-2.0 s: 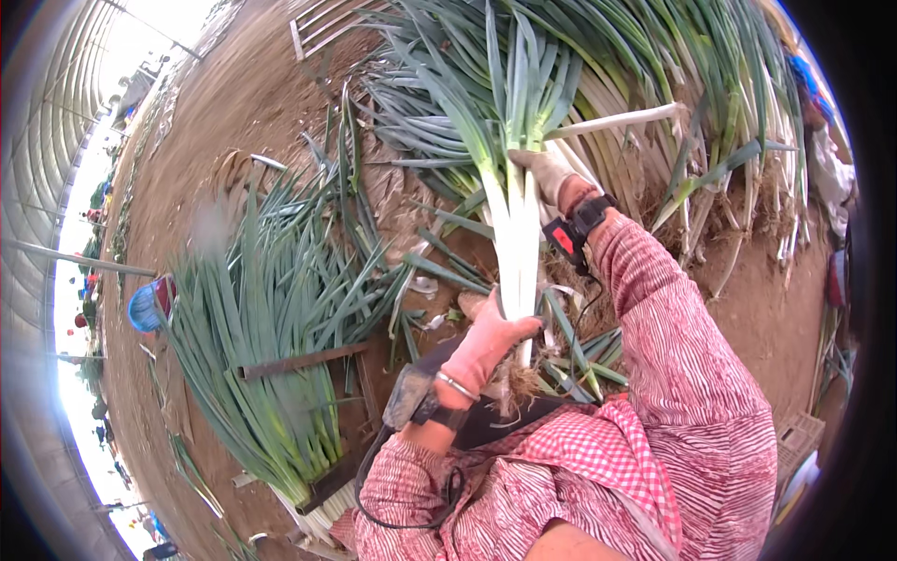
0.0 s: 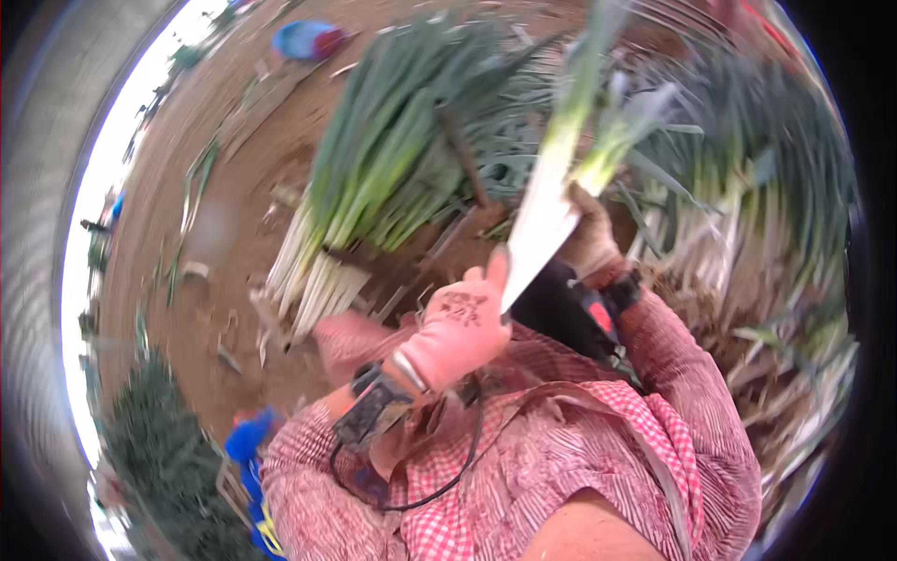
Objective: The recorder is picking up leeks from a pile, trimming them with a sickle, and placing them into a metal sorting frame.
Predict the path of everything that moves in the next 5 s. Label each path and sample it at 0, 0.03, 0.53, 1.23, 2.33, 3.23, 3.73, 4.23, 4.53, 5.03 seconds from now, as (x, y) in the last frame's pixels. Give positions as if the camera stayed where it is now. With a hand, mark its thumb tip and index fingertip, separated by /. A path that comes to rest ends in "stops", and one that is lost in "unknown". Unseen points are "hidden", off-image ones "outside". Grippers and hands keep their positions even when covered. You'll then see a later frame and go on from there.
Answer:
bunch of leeks: (568, 175) (563, 173) (392, 94) (347, 209) (312, 223) (331, 222) (338, 211) stops
left hand: (493, 320)/(484, 251) (489, 325)/(479, 251) (318, 284)/(301, 225) (303, 311)/(289, 284) (273, 307)/(269, 296) (303, 278)/(292, 264) (316, 287)/(298, 271) (313, 290)/(293, 274) (313, 295)/(293, 279) (303, 295)/(286, 280)
right hand: (573, 185)/(531, 184) (574, 184)/(525, 181) (385, 25)/(363, 33) (270, 209)/(264, 189) (275, 190)/(263, 186) (310, 217)/(303, 217) (390, 193)/(350, 176) (410, 119)/(384, 110) (427, 89)/(410, 77) (449, 92)/(428, 74)

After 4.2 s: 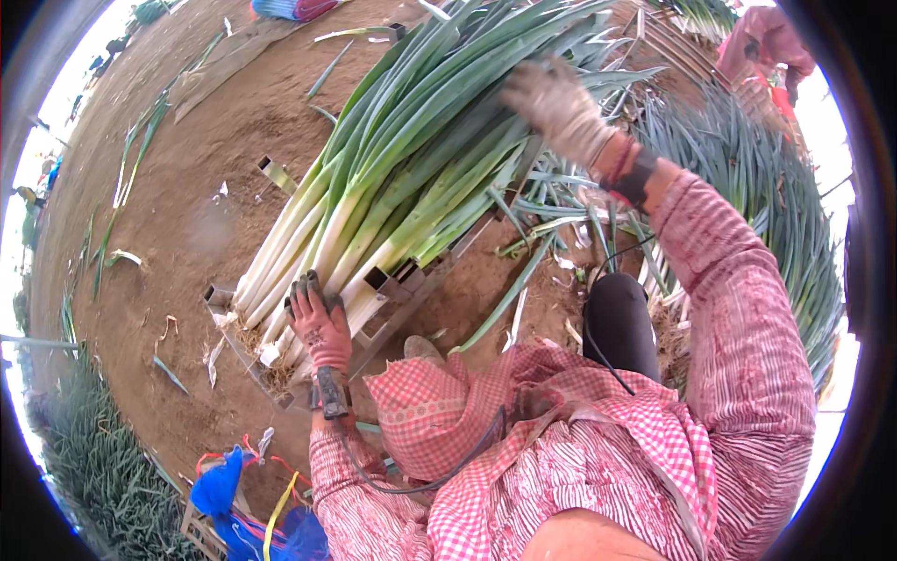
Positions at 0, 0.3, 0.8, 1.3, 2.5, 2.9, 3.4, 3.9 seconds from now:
bunch of leeks: hidden hidden hidden hidden (725, 236) (738, 239) (743, 263) (766, 280)
left hand: (329, 303)/(301, 280) (330, 309)/(300, 287) (307, 308)/(283, 287) (362, 199)/(363, 179) (583, 241)/(583, 238) (668, 228)/(667, 225) (690, 338)/(682, 323) (717, 318)/(709, 324)
right hand: (528, 112)/(499, 92) (554, 87)/(536, 66) (558, 96)/(544, 69) (700, 173)/(700, 168) (730, 218)/(730, 225) (745, 220)/(750, 218) (745, 247)/(741, 246) (729, 277)/(724, 276)

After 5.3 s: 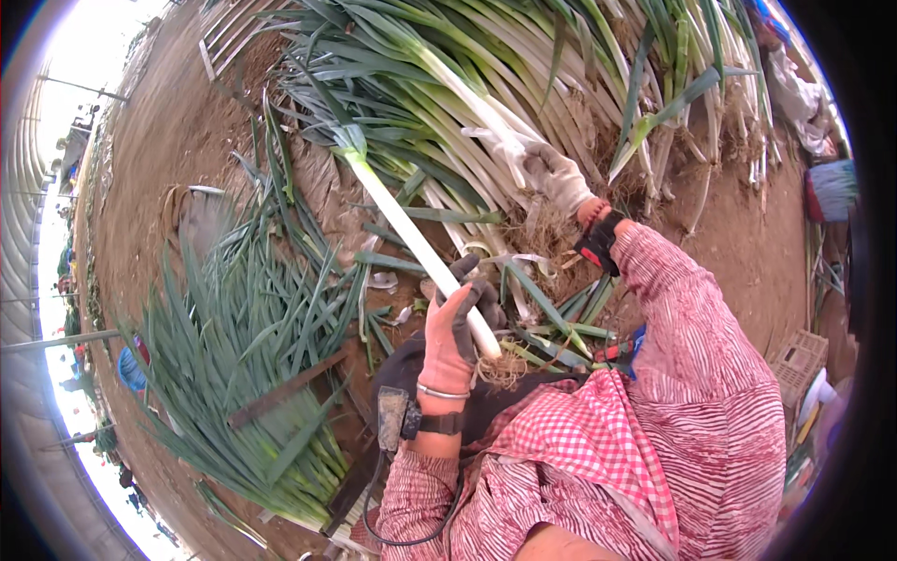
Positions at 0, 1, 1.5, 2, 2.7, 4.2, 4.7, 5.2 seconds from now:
bunch of leeks: (364, 171) (383, 196) (390, 195) (388, 173) (392, 166) (393, 165) (404, 164) (404, 161)
left hand: (467, 284)/(467, 261) (445, 271)/(459, 269) (441, 277)/(452, 271) (451, 267)/(461, 263) (449, 275)/(458, 268) (437, 292)/(450, 275) (454, 284)/(461, 271) (467, 277)/(464, 260)
right hand: (518, 160)/(518, 157) (525, 338)/(518, 322) (540, 187)/(539, 171) (502, 164)/(516, 156) (431, 167)/(419, 178) (525, 280)/(524, 268) (531, 169)/(544, 157) (463, 237)/(450, 220)

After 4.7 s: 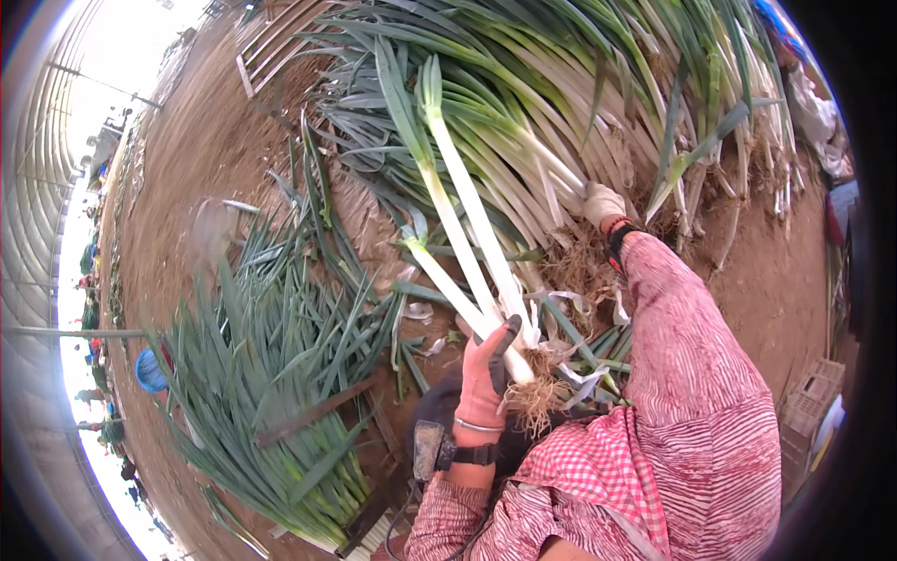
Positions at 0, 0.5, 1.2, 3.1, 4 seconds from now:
bunch of leeks: (448, 203) (447, 199) (436, 242) (263, 536) (271, 533)
left hand: (495, 325)/(502, 311) (507, 317)/(504, 300) (501, 362)/(497, 338) outside (342, 558)/(330, 549)
right hand: (568, 205)/(581, 193) (503, 276)/(491, 259) (451, 243)/(435, 256) outside/(284, 559) (261, 545)/(257, 540)

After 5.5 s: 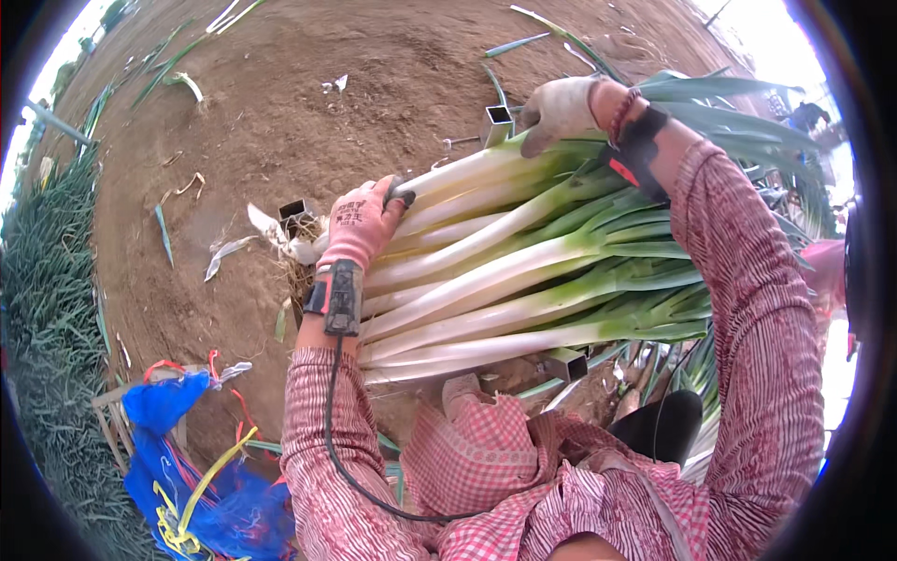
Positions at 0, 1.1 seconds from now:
right hand: (523, 155)/(530, 133) (518, 177)/(530, 150)

